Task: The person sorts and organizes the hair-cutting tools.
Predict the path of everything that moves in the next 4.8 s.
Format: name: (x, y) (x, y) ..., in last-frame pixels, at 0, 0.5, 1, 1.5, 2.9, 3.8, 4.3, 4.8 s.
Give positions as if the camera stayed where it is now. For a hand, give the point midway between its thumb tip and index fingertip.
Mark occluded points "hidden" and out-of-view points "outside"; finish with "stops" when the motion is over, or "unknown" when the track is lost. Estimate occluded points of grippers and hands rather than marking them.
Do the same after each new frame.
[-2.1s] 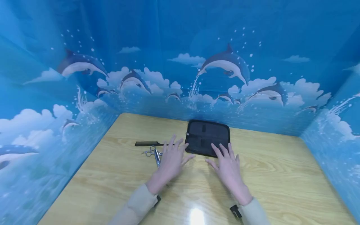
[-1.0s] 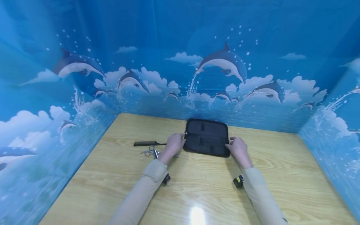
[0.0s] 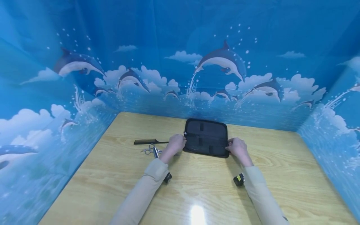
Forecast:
black zippered tool case: (206, 138) (206, 141) (206, 144) (204, 148) (202, 160) (202, 165) stops
left hand: (185, 140) (184, 146) (184, 150) (183, 155) (178, 165) (177, 172) (177, 171) (173, 169)
right hand: (228, 145) (229, 149) (229, 152) (228, 155) (227, 168) (227, 174) stops

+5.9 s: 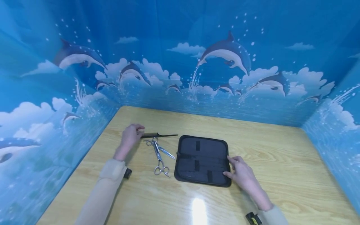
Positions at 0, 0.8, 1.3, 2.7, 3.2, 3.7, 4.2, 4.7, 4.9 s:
black tail comb: (156, 135) (157, 134) (158, 132) (204, 172) (198, 166) (204, 148) (205, 144) (202, 153) (202, 157)
left hand: (143, 130) (141, 136) (141, 133) (187, 154) (196, 141) (200, 153) (195, 150) (190, 152) (189, 155)
right hand: (226, 165) (225, 166) (225, 166) (191, 157) (195, 152) (212, 133) (222, 133) (221, 144) (219, 152)

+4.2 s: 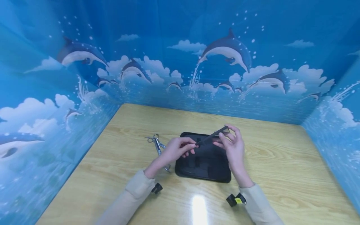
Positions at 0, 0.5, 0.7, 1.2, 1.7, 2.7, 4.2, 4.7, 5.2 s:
black tail comb: (205, 140) (203, 149) (203, 154) (216, 142) (223, 144) (215, 145) (206, 144) stops
left hand: (196, 146) (191, 148) (190, 152) (184, 133) (179, 134) stops
right hand: (222, 130) (221, 141) (219, 148) (235, 144) (245, 145) (235, 144) (227, 148) stops

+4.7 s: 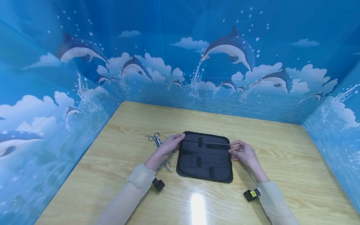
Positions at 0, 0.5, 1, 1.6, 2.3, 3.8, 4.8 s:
silver thinning scissors: (159, 144) (159, 144) (159, 144) (159, 144) (159, 144) (159, 144) (168, 156)
left hand: (182, 135) (182, 135) (183, 136) (183, 136) (183, 135) (157, 138) (160, 149)

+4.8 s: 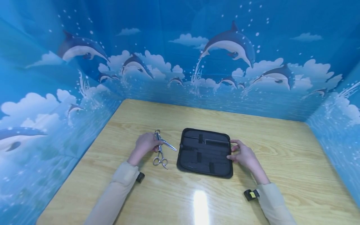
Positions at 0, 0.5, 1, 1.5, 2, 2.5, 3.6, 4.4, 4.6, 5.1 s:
silver thinning scissors: (160, 151) (164, 146) (192, 153) (196, 157) (196, 156) (203, 145) (201, 138) (173, 140) (172, 146) (176, 150)
left hand: (160, 146) (166, 138) (196, 149) (201, 154) (203, 153) (199, 146) (192, 134) (162, 136) (161, 142) (166, 147)
right hand: (229, 150) (231, 138) (206, 137) (205, 143) (208, 142) (219, 134) (220, 133) (224, 148) (225, 151) (223, 159)

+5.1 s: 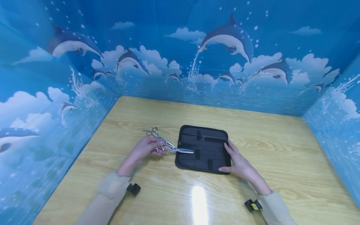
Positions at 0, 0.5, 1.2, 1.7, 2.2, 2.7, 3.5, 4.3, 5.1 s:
silver thinning scissors: (174, 150) (177, 150) (186, 151) (190, 151) (189, 151) (194, 151) (202, 153) stops
left hand: (163, 145) (169, 146) (175, 147) (177, 146) (173, 151) (178, 152) (186, 155) (187, 154) (165, 141)

